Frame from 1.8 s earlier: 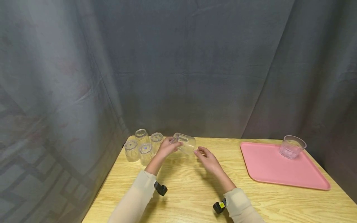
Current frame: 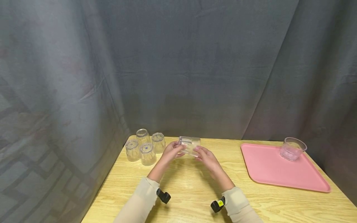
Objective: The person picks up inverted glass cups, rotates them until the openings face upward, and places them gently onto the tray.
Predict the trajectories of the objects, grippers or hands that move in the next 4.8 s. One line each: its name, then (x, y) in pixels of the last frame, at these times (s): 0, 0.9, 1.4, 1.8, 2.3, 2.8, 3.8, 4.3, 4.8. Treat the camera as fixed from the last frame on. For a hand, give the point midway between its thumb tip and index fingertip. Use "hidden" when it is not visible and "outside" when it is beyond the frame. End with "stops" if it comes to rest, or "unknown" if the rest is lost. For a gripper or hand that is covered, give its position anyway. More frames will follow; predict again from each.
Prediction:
clear glass cup: (190, 146) (195, 147) (199, 147) (203, 148) (207, 148) (212, 148) (220, 149) (224, 149) (227, 149)
left hand: (185, 146) (191, 147) (195, 147) (199, 148) (204, 148) (209, 149) (217, 150) (221, 151) (223, 150)
right hand: (198, 149) (202, 149) (206, 149) (210, 151) (215, 150) (220, 151) (228, 151) (232, 152) (235, 152)

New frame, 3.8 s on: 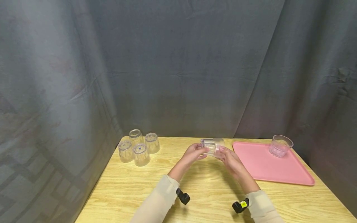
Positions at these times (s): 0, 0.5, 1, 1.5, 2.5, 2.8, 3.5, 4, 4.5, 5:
clear glass cup: (213, 147) (216, 147) (220, 147) (222, 148) (230, 150) (233, 151) (237, 152) (241, 152) (245, 152) (248, 153)
left hand: (209, 148) (213, 149) (216, 149) (219, 149) (227, 151) (230, 152) (235, 153) (238, 153) (242, 154) (243, 154)
right hand: (220, 149) (224, 150) (227, 150) (231, 151) (238, 153) (241, 153) (247, 154) (251, 155) (255, 155) (259, 156)

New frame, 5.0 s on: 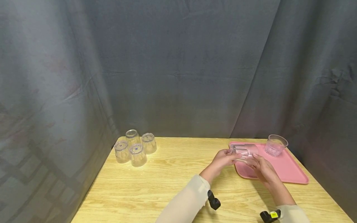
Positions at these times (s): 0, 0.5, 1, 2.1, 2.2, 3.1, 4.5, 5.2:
clear glass cup: (244, 153) (247, 154) (250, 155) (260, 155) (262, 155) hidden (275, 158) (279, 159)
left hand: (239, 154) (242, 155) (246, 156) (247, 158) (245, 158) (240, 168) unknown
right hand: (255, 156) (258, 157) (261, 158) (271, 158) (273, 159) unknown

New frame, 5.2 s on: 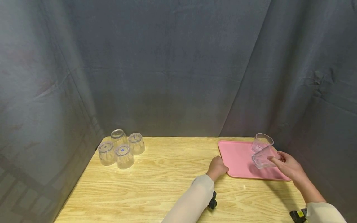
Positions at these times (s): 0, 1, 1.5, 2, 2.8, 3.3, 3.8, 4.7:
clear glass cup: (266, 157) (271, 159) (272, 160) (273, 162) stops
right hand: (281, 156) (285, 157) (287, 158) stops

